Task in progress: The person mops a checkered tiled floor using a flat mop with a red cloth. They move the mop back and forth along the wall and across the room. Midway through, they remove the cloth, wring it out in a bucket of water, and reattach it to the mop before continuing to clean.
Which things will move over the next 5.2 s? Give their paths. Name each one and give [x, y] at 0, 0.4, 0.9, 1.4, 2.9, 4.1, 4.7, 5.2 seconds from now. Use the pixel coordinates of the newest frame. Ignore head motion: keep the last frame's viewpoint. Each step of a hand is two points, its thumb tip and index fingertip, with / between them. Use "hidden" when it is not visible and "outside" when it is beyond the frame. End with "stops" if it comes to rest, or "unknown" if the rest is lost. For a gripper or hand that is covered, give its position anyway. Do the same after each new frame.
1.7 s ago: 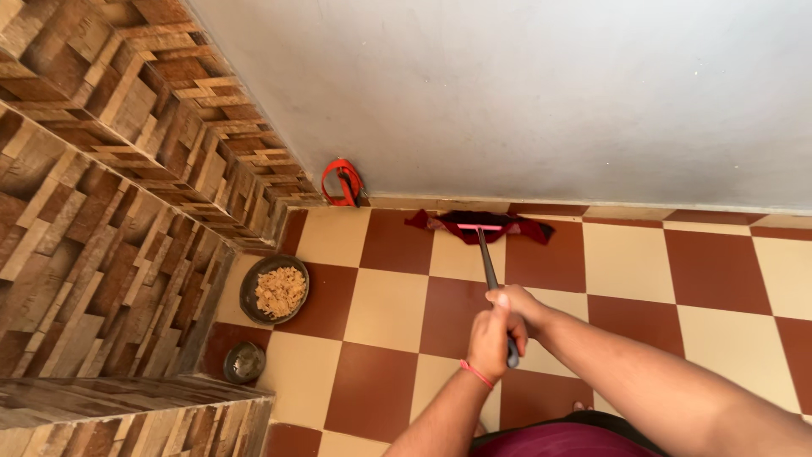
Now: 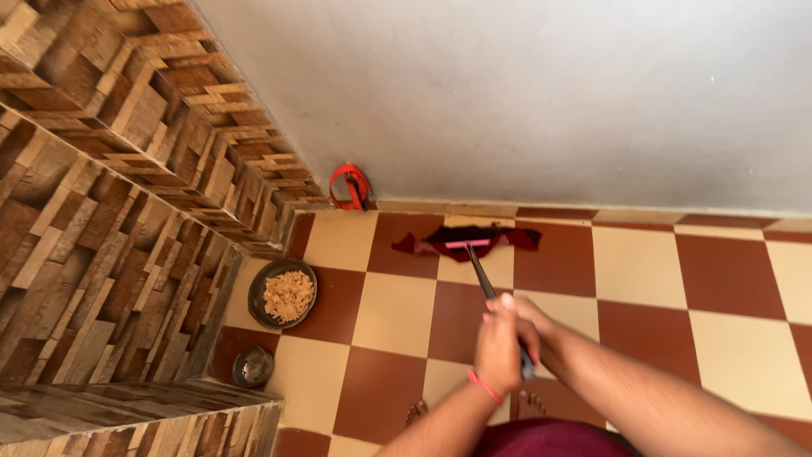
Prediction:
flat mop with red cloth: [469, 248] [436, 248] [424, 239] [422, 226] [406, 252] [381, 244] [401, 268] [416, 303]
left hand: [503, 296]/[529, 357] [486, 317]/[498, 374] [504, 348]/[500, 362] [499, 324]/[500, 343] [457, 311]/[473, 354] [482, 322]/[489, 355] [512, 376]/[516, 394] [508, 432]/[516, 443]
right hand: [510, 322]/[525, 351] [470, 322]/[472, 337] [466, 309]/[470, 318] [475, 287]/[473, 296] [451, 303]/[455, 334] [452, 307]/[456, 331] [466, 338]/[455, 333] [459, 372]/[449, 371]

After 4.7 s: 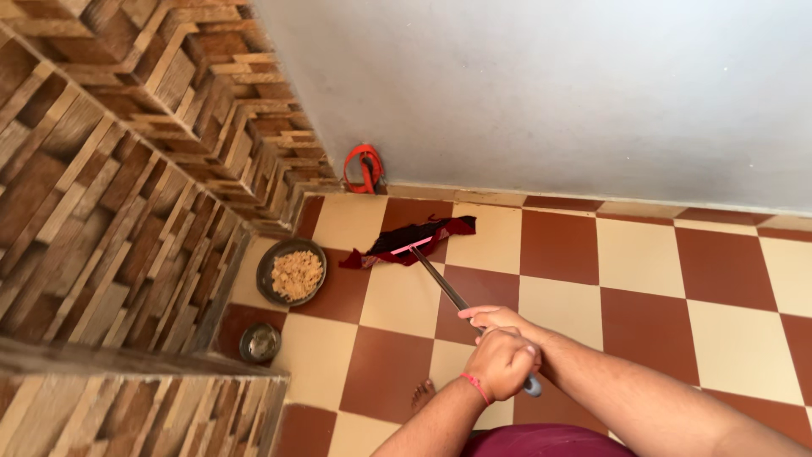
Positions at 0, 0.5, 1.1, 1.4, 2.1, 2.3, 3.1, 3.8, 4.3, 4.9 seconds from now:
flat mop with red cloth: [414, 249] [430, 282] [436, 309] [447, 281] [468, 282] [463, 272] [466, 272] [486, 298] [484, 301] [469, 317]
left hand: [528, 351]/[530, 370] [525, 403]/[532, 415] [534, 422]/[539, 435] [525, 400]/[527, 411] [536, 418]/[529, 426] [549, 420]/[536, 428] [560, 410]/[552, 437] [595, 404]/[580, 456] [567, 401]/[556, 444] [558, 436]/outside
right hand: [474, 322]/[462, 316] [467, 353]/[458, 352] [472, 366]/[467, 364] [468, 346]/[465, 343] [476, 349]/[472, 348] [472, 350]/[469, 349] [480, 358]/[475, 356] [501, 366]/[493, 370] [495, 369]/[485, 364] [497, 388]/[501, 394]

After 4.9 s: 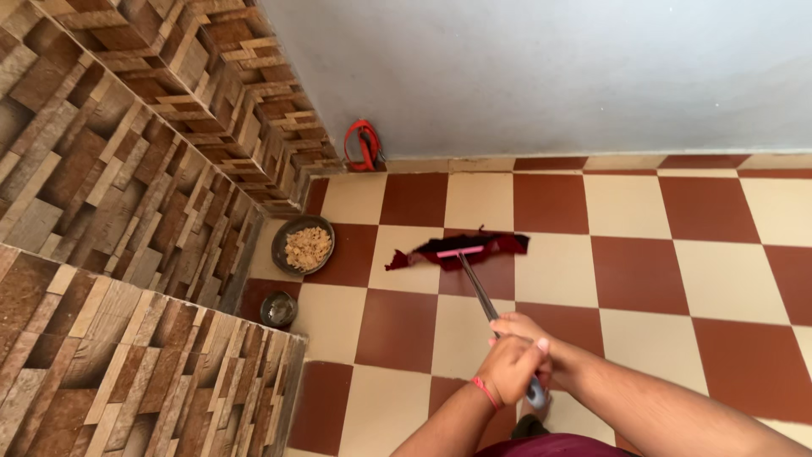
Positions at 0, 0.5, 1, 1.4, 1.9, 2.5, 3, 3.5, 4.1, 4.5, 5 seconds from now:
flat mop with red cloth: [461, 255] [438, 266] [437, 258] [432, 244] [432, 249] [425, 254] [415, 273] [400, 261] [401, 250] [445, 257] [432, 269]
left hand: [541, 340]/[544, 383] [509, 321]/[523, 375] [492, 303]/[510, 357] [477, 282]/[497, 327] [485, 301]/[470, 298] [475, 324]/[467, 319] [490, 336]/[488, 339] [482, 342]/[477, 341] [485, 362]/[468, 347] [502, 368]/[483, 351] [510, 375]/[500, 373]
right hand: [493, 322]/[499, 328] [492, 322]/[484, 333] [484, 309]/[484, 323] [469, 292]/[475, 310] [460, 293]/[468, 302] [458, 305]/[464, 319] [461, 326]/[465, 330] [458, 325]/[457, 330] [453, 332]/[454, 328] [471, 327]/[466, 347] [473, 342]/[474, 360]

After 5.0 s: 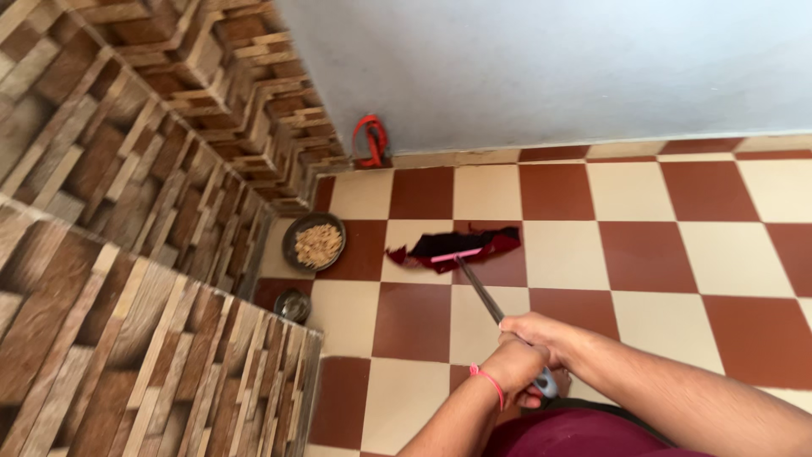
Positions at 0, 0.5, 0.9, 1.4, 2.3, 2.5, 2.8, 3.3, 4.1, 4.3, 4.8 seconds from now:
flat mop with red cloth: [458, 258] [457, 240] [469, 246] [514, 233] [502, 192] [514, 195] [536, 185] [561, 193] [569, 184] [587, 180] [599, 191]
left hand: [545, 356]/[534, 355] [531, 358]/[509, 353] [523, 353]/[511, 359] [561, 294]/[552, 316] [543, 266]/[532, 264] [544, 281]/[555, 259] [543, 278]/[570, 249] [585, 297]/[587, 293] [600, 285]/[600, 279] [595, 274]/[606, 266] [608, 280]/[603, 281]
right hand: [502, 328]/[503, 346] [488, 320]/[486, 344] [479, 315]/[471, 329] [545, 296]/[532, 305] [548, 280]/[544, 288] [574, 276]/[571, 282] [584, 268]/[580, 275] [607, 294]/[602, 300] [614, 279]/[606, 282] [611, 274]/[605, 277] [619, 281]/[613, 286]

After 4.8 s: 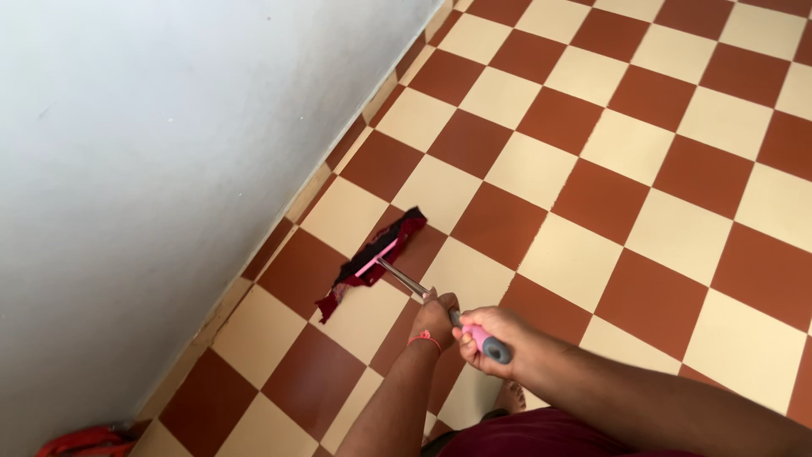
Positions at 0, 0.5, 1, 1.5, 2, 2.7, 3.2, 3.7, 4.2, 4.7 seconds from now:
flat mop with red cloth: [378, 259] [409, 218] [460, 130] [496, 62] [530, 5] [520, 1] [481, 94] [486, 90] [492, 84] [503, 88]
left hand: [455, 311]/[454, 315] [475, 296]/[472, 291] [521, 200]/[523, 193] [556, 150]/[561, 145] [604, 75]/[599, 71] [590, 82]/[591, 72] [545, 164]/[537, 156] [558, 157]/[551, 149] [548, 151]/[540, 145] [570, 142]/[562, 139]
right hand: [464, 318]/[465, 324] [488, 295]/[484, 293] [538, 174]/[537, 180] [596, 113]/[589, 116] [636, 22]/[623, 28] [618, 40]/[609, 39] [558, 129]/[550, 125] [568, 129]/[566, 125] [564, 116]/[562, 111] [586, 111]/[578, 108]

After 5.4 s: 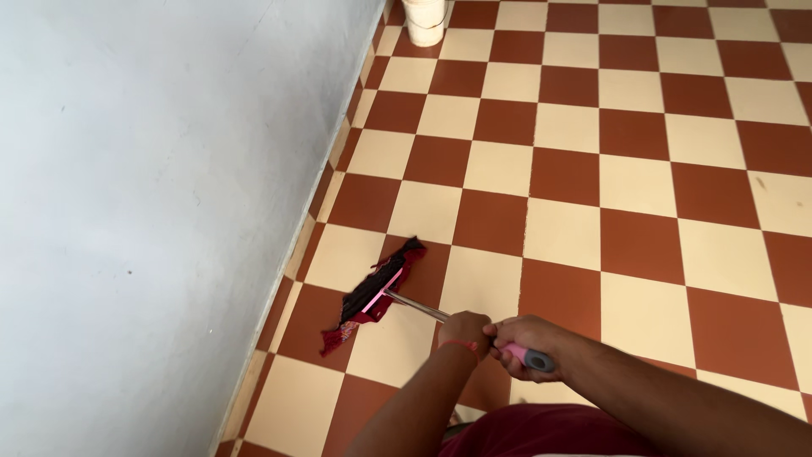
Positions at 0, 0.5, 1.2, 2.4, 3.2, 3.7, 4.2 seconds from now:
flat mop with red cloth: [386, 292] [398, 269] [406, 283] [397, 304] [386, 345] [400, 348] [403, 330]
left hand: [484, 340]/[479, 341] [494, 323]/[487, 324] [498, 324]/[492, 313] [481, 364]/[470, 330] [475, 395]/[468, 373] [492, 422]/[488, 407] [498, 415]/[491, 396]
right hand: [499, 343]/[488, 335] [506, 320]/[500, 309] [511, 319]/[505, 311] [494, 357]/[496, 363] [477, 384]/[475, 387] [495, 418]/[497, 426] [504, 416]/[505, 421]

